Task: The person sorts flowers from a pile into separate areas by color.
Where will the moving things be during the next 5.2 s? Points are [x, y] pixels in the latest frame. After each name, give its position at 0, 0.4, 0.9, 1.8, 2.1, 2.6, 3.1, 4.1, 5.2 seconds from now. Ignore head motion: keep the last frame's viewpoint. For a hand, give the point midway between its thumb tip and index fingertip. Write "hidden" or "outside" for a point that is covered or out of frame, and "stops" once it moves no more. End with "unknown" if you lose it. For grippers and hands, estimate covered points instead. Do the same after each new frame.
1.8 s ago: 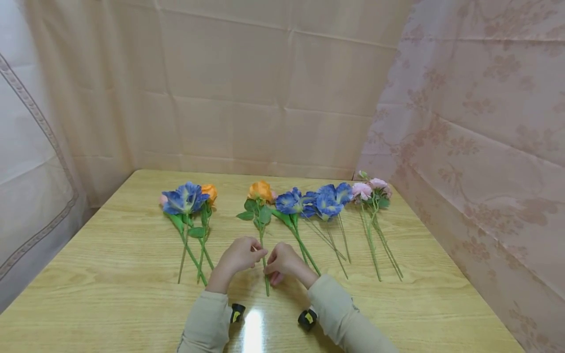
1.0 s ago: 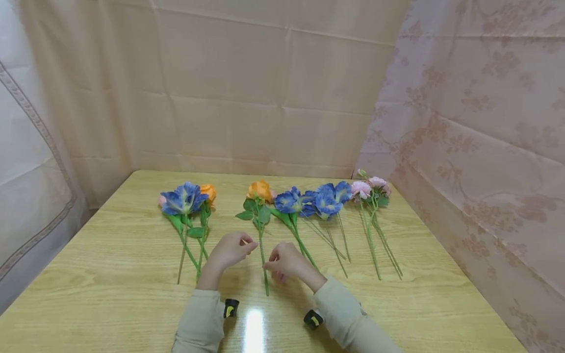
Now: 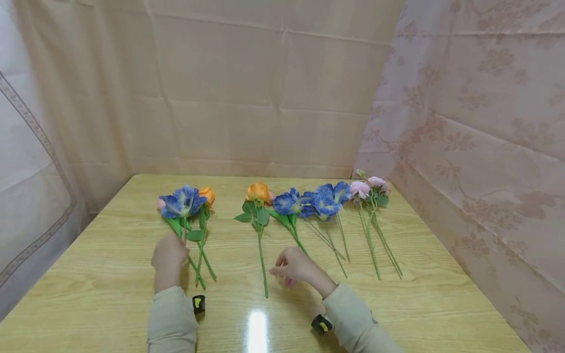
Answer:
blue iris flower: [184, 221] [184, 221] [184, 221] [192, 202] [203, 196] [237, 192] [261, 194] [270, 201] [299, 188]
left hand: [186, 252] [179, 257] [178, 256] [191, 241] [205, 235] [239, 233] [265, 238] [273, 241] [272, 244]
right hand: [274, 273] [275, 274] [274, 275] [275, 276] [275, 276] [273, 267] [269, 260] [271, 260] [303, 241]

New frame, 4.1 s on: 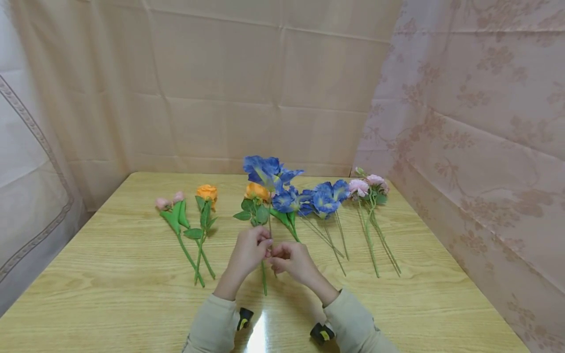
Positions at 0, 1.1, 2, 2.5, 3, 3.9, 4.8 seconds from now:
blue iris flower: [269, 199] [298, 186] [331, 198] [321, 201] stops
left hand: [272, 240] [271, 242] [271, 248] [271, 250] [267, 248] [199, 244] [189, 261]
right hand: [270, 259] [302, 239] [337, 235] [331, 244] [327, 242] [319, 239] [317, 242]

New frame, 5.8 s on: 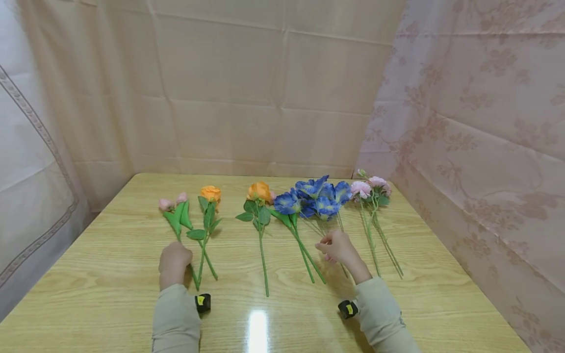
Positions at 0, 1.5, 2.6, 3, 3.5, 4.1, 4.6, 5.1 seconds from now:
pink tulip: hidden [201, 205] [265, 224] [277, 230] stops
right hand: [318, 245] [310, 249] [277, 267] [287, 265] [291, 262] [287, 268] stops

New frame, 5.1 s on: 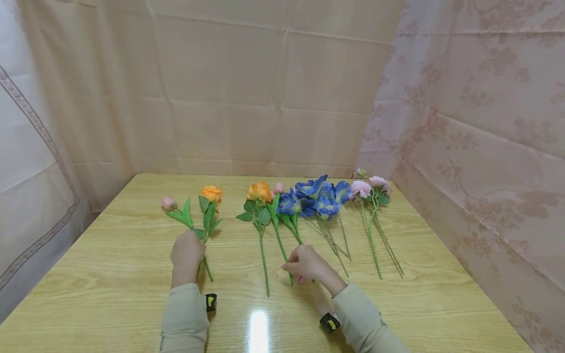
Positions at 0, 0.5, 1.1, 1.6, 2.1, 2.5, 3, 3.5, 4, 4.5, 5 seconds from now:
orange rose: [207, 230] [207, 230] [206, 230] [204, 226] [210, 212] [226, 206] [249, 208] [263, 210] [264, 211] [260, 215] [260, 224]
left hand: [199, 249] [198, 254] [197, 253] [196, 254] [203, 248] [223, 241] [248, 245] [264, 251] [268, 253] [263, 256] [262, 257]
right hand: [286, 269] [285, 270] [285, 270] [285, 270] [284, 270] [284, 271] [275, 264] [266, 265] stops

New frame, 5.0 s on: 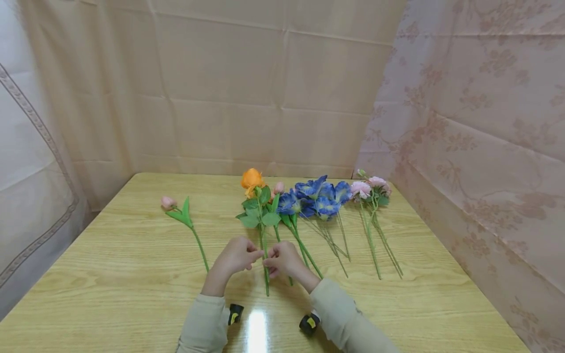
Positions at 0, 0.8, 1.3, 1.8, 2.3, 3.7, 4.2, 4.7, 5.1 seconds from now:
pink tulip: [193, 231] [193, 231] [193, 231] [193, 231] [193, 231] [194, 228] [198, 229] [219, 229] [243, 224]
left hand: [262, 257] [262, 259] [260, 259] [249, 248] [213, 239] [202, 249] [201, 242] [219, 237] [242, 236]
right hand: [266, 264] [267, 270] [269, 270] [268, 267] [270, 268] [270, 273] [271, 274] [269, 271] [263, 260]

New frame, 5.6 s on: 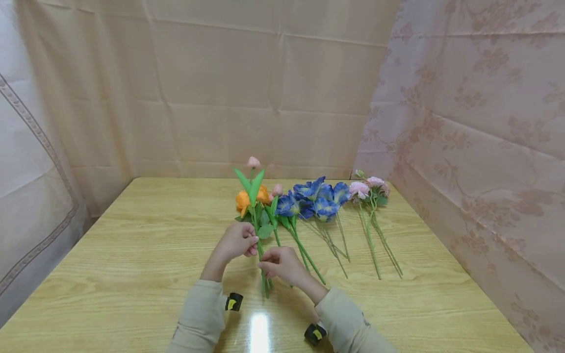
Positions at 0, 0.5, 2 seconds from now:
pink tulip: [256, 226] [262, 222] [270, 235]
left hand: [258, 240] [265, 239] [267, 249]
right hand: [259, 264] [266, 264] [282, 261]

